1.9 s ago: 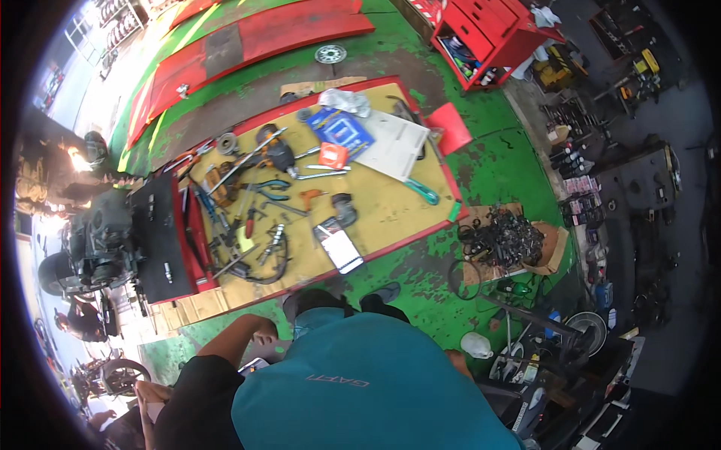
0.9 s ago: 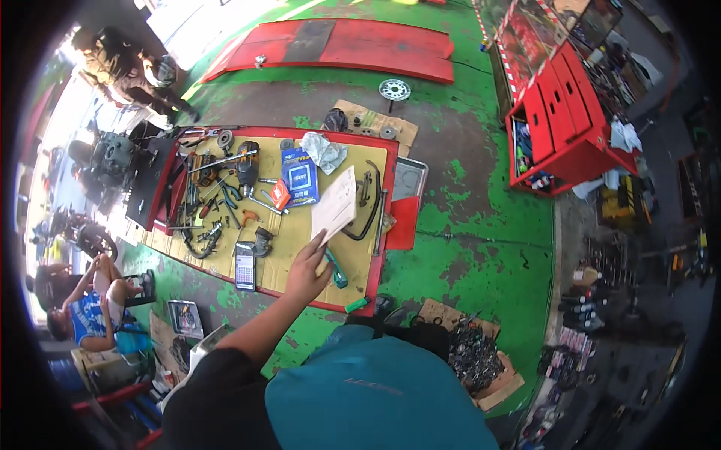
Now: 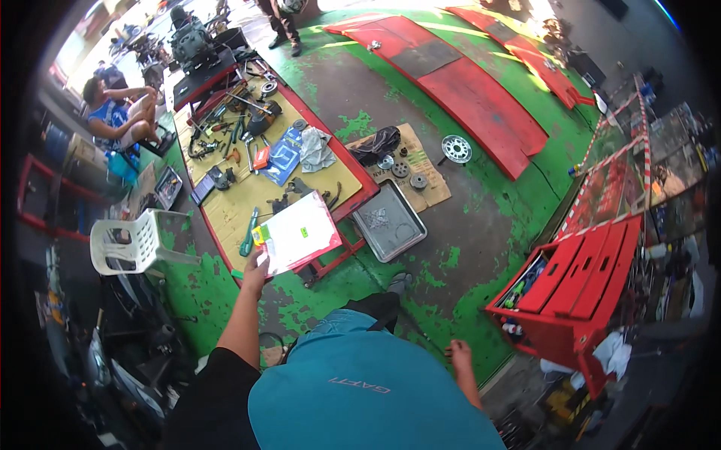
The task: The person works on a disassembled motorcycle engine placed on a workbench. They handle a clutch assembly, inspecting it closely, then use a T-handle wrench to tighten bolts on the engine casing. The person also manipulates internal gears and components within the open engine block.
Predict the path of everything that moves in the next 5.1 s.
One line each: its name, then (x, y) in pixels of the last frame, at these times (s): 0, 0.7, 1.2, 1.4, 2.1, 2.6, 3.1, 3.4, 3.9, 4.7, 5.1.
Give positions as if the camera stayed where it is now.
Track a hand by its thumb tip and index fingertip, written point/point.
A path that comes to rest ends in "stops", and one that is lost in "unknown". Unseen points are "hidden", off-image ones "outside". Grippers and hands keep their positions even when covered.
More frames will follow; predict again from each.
left hand: (267, 259)/(262, 251) (348, 199)/(341, 185) (428, 253)/(418, 241) (430, 224)/(417, 216) (376, 96)/(367, 96) (404, 106)/(398, 116) (302, 86)/(293, 91) (226, 58)/(206, 66) (204, 58)/(176, 66) (242, 53)/(227, 58) (327, 56)/(336, 65)
right hand: (452, 340)/(449, 340) (515, 286)/(512, 289) (554, 162)/(551, 166) (528, 130)/(527, 134) (453, 73)/(455, 78) (397, 22)/(398, 25) (320, 37)/(322, 40) (274, 22)/(274, 26) (229, 21)/(227, 23) (196, 39)/(189, 43) (195, 37)/(188, 41)

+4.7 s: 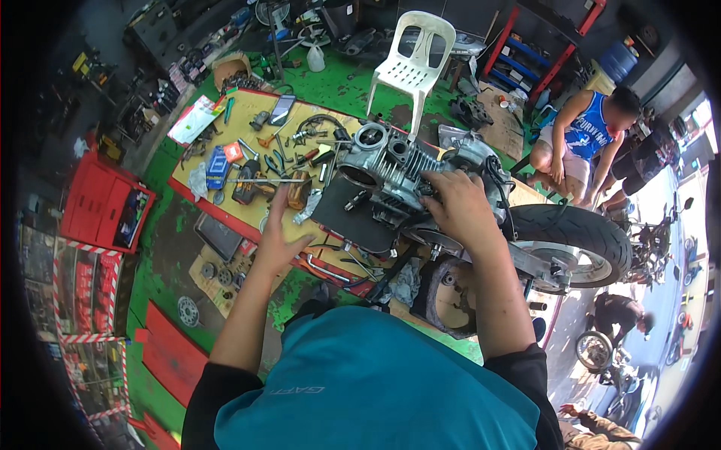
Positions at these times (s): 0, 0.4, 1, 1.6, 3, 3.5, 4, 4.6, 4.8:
left hand: (311, 238)/(282, 187) (273, 339)/(248, 319) (250, 268)/(237, 246) (249, 232)/(247, 210) (378, 167)/(386, 172) (374, 166)/(383, 169) (330, 155)/(341, 155) (255, 235)/(257, 238) (257, 237)/(259, 235)
right hand: (427, 201)/(429, 180) (433, 201)/(433, 178) (443, 211)/(453, 213) (383, 146)/(393, 141) (392, 147)/(401, 149) (387, 145)/(397, 145) (390, 150)/(403, 149) (363, 375)/(361, 385) (380, 366)/(372, 382)

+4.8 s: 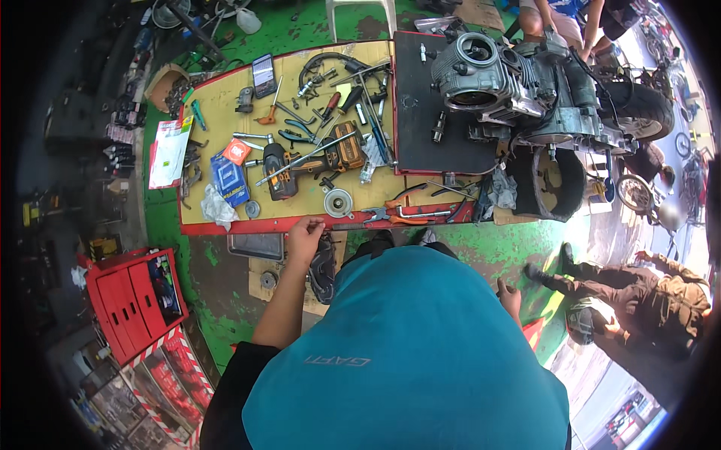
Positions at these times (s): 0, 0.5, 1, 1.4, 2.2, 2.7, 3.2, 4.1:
round metal engine cover: (338, 202) (338, 202) (338, 202) (338, 202) (339, 202) (329, 209) (237, 260) (187, 321)
crumpled white rag: (217, 208) (217, 208) (217, 208) (217, 208) (217, 208) (217, 208) (217, 208) (208, 225)
left hand: (321, 222)/(320, 219) (316, 278)/(304, 262) (337, 308)/(309, 294) (323, 261)/(294, 240) (348, 221)/(333, 181) (343, 218)/(324, 192) (274, 268)/(235, 243) (218, 311)/(211, 289)
right hand: (500, 278)/(497, 296) (502, 274)/(500, 290) (504, 252)/(498, 256) (502, 262)/(499, 263) (485, 280)/(483, 282) (485, 275)/(482, 276) (433, 223)/(434, 222) (220, 215)/(213, 207)

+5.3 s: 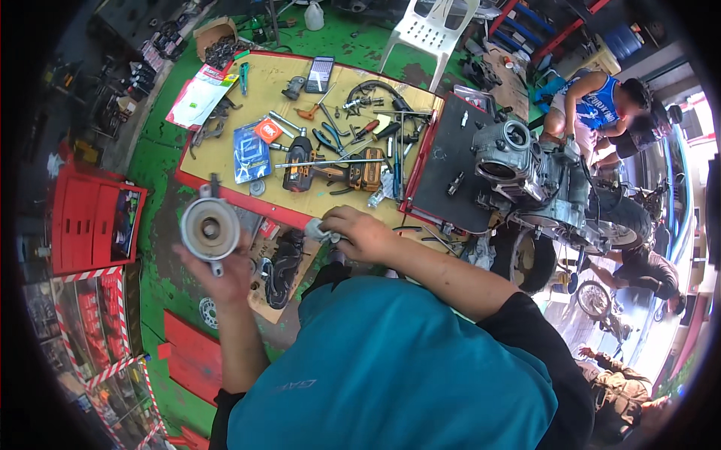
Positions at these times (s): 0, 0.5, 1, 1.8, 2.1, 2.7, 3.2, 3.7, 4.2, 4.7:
round metal engine cover: (210, 228) (225, 250) (238, 223) (282, 207) (326, 214) (363, 220) (372, 219) (382, 219) (406, 219) (414, 227)
crumpled white rag: (319, 229) (293, 194) (292, 183) (292, 183) hidden hidden hidden hidden hidden hidden
left hand: (175, 244)/(207, 207) (205, 258)/(214, 238) (220, 224)/(226, 207) (261, 210)/(277, 181) (300, 221)/(334, 174) (357, 255)/(371, 187) (373, 245)/(378, 179) (384, 221)/(389, 182) (389, 259)/(389, 161) (399, 265)/(394, 152)
right hand: (340, 242)/(323, 227) (327, 216)/(329, 198) (370, 225)/(386, 210) (381, 229)/(378, 215) (345, 265)/(347, 200) (385, 283)/(390, 207) (384, 294)/(393, 224) (399, 299)/(404, 244) (467, 282)/(437, 199) (447, 290)/(443, 207)

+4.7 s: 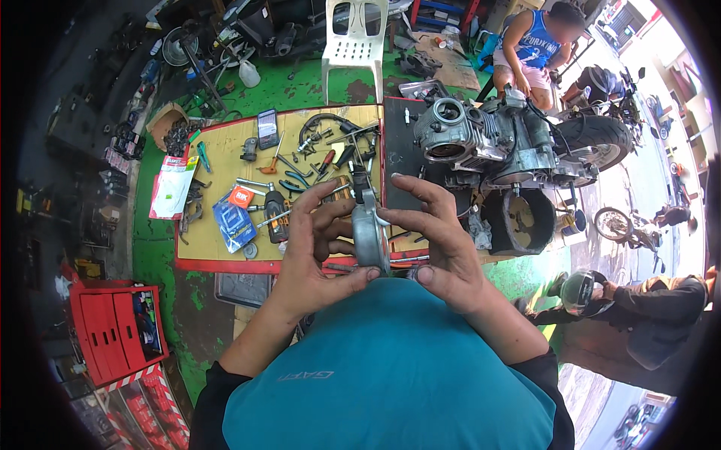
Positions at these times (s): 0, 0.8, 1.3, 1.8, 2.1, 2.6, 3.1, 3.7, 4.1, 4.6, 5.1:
round metal engine cover: (370, 237) (373, 234) (378, 239) (384, 247) (385, 248) (383, 245) (379, 244) (386, 249) (386, 257) (381, 254) (371, 237)
left hand: (373, 275)/(330, 180) (376, 259)/(332, 175) (379, 278)/(367, 197) (378, 278)/(382, 215) (381, 280)/(381, 215) (380, 283)/(375, 213) (377, 277)/(376, 216) (371, 263)/(392, 252) (380, 280)/(391, 249) (378, 286)/(381, 239) (370, 265)/(360, 221)
right hand: (413, 283)/(384, 211) (414, 309)/(391, 270) (450, 261)/(410, 204) (446, 284)/(403, 218) (420, 304)/(406, 226) (410, 295)/(406, 243) (432, 296)/(423, 238) (448, 299)/(402, 218) (425, 311)/(405, 235) (413, 317)/(402, 259) (439, 246)/(420, 195)

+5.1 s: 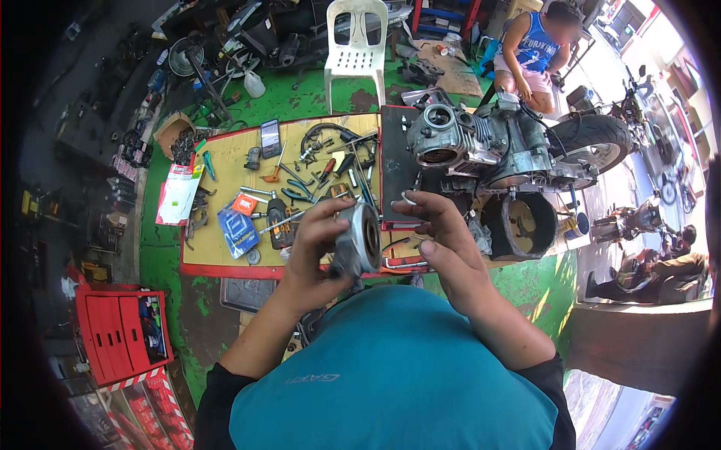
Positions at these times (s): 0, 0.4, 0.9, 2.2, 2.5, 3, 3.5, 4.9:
left hand: (361, 268)/(346, 223) (343, 266)/(342, 232) (363, 282)/(354, 220) (357, 279)/(353, 213) (356, 278)/(352, 212) (358, 275)/(347, 221) (358, 277)/(361, 252) (357, 282)/(354, 219)
right hand: (422, 248)/(406, 198) (407, 261)/(399, 207) (429, 274)/(381, 219) (405, 318)/(376, 268) (393, 306)/(374, 248) (414, 296)/(390, 227) (454, 255)/(376, 216) (408, 330)/(387, 287)

